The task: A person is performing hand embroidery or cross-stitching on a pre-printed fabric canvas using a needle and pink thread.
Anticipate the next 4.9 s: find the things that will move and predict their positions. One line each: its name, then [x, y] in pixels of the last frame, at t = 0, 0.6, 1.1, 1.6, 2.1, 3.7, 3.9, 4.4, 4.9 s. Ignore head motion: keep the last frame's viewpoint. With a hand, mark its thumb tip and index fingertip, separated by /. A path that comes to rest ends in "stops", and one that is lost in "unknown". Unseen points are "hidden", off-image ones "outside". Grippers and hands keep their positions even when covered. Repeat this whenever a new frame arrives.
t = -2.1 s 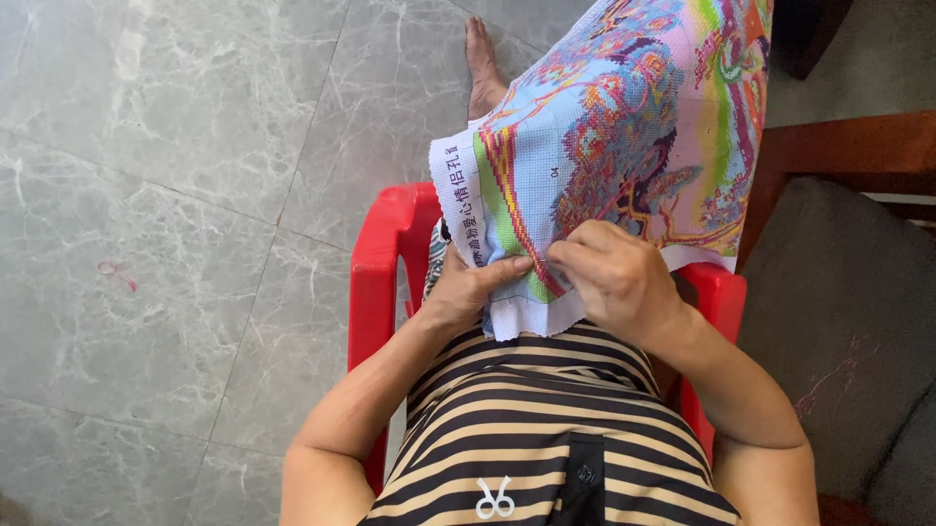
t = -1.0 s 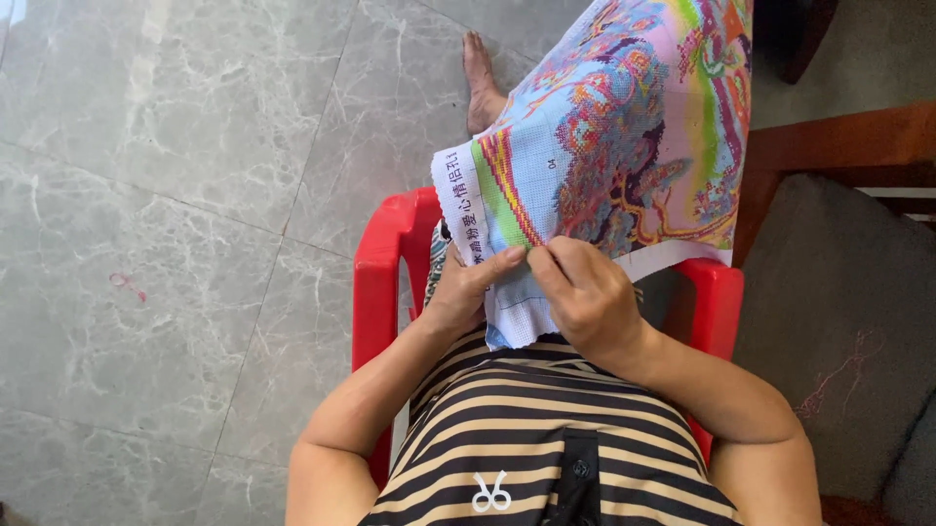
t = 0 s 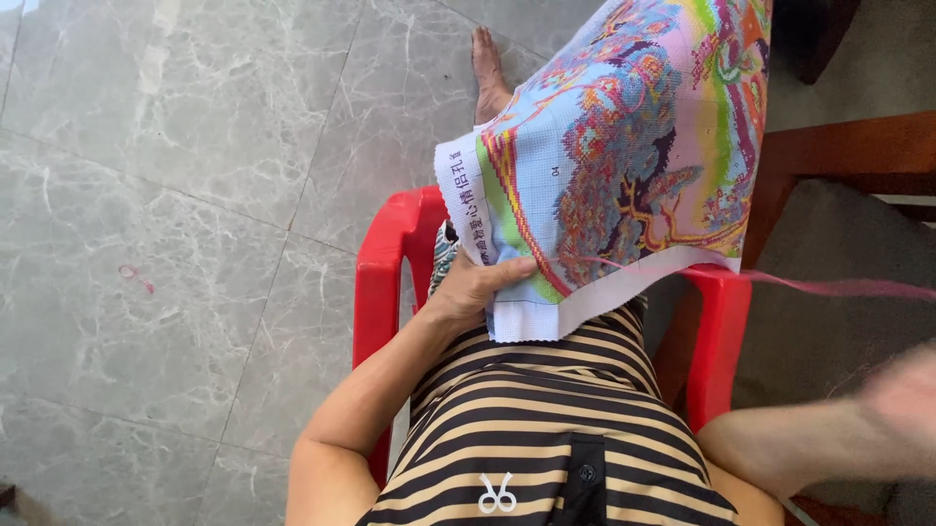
colorful printed cross-stitch canvas: [617, 150] [607, 151] [609, 150] [609, 152] [610, 155] [621, 169] [613, 168] [609, 168] [619, 181]
needle with pink thread: [892, 358] [539, 273] [544, 259] [541, 260] [540, 263] [545, 277] [561, 285] hidden hidden
left hand: [544, 251]/[533, 226] [533, 245]/[524, 220] [533, 246]/[523, 219] [532, 248]/[523, 219] [537, 254]/[533, 229] [555, 289]/[541, 248] [548, 284]/[538, 246] [540, 271]/[528, 240] [531, 271]/[524, 242]
right hand: [817, 292]/[823, 285] [558, 276]/[539, 276] [560, 262]/[547, 260] [558, 259]/[547, 264] [552, 266]/[547, 267] [552, 278]/[548, 276] [574, 271]/[568, 280] unknown

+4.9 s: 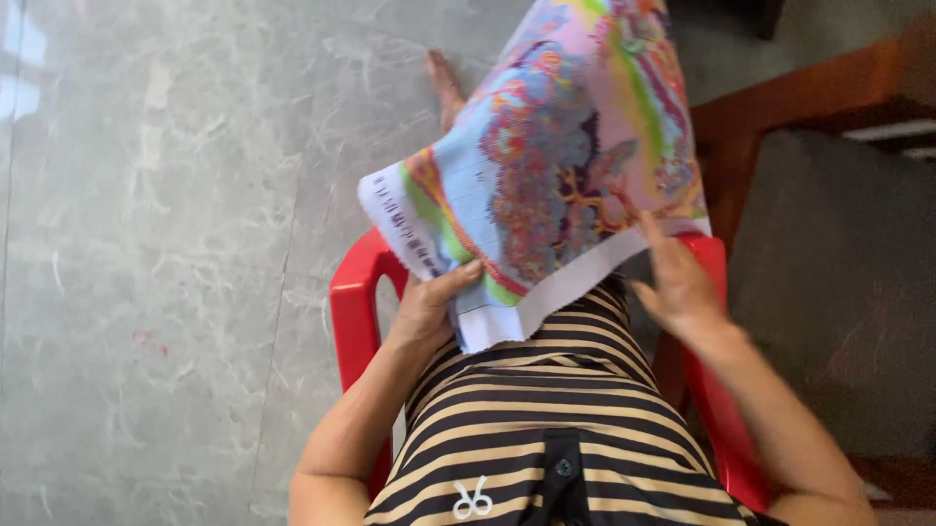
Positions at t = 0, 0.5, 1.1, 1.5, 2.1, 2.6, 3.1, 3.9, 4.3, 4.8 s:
colorful printed cross-stitch canvas: [553, 161] [544, 165] [571, 143] [580, 152] [540, 142] [534, 139] [526, 136] stops
needle with pink thread: hidden hidden hidden hidden [510, 251] [516, 267] [510, 261] [517, 240] [548, 222] [515, 246]
left hand: [486, 261]/[477, 235] [430, 335]/[432, 322] [456, 312]/[463, 281] [506, 252]/[502, 221] [508, 245]/[499, 215] [505, 247]/[502, 222] [500, 246]/[495, 216] stops
right hand: [640, 282]/[653, 212] [671, 153]/[659, 120] [725, 140]/[730, 117] [727, 191]/[729, 149] [516, 253]/[515, 247] [526, 271]/[526, 266] [511, 276]/[521, 262] [516, 232]/[524, 233] [563, 224]/[550, 221] [529, 246]/[517, 246]

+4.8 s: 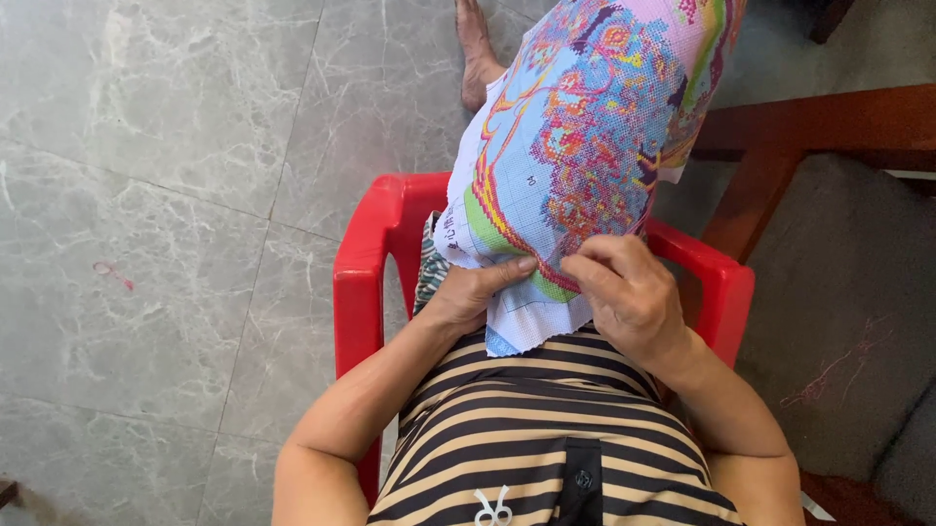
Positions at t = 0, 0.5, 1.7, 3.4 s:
needle with pink thread: [560, 264] [552, 263] [546, 261] [901, 395]
right hand: [576, 267]/[563, 265] [574, 268]/[559, 266] [564, 254]/[555, 262] outside/[933, 378]

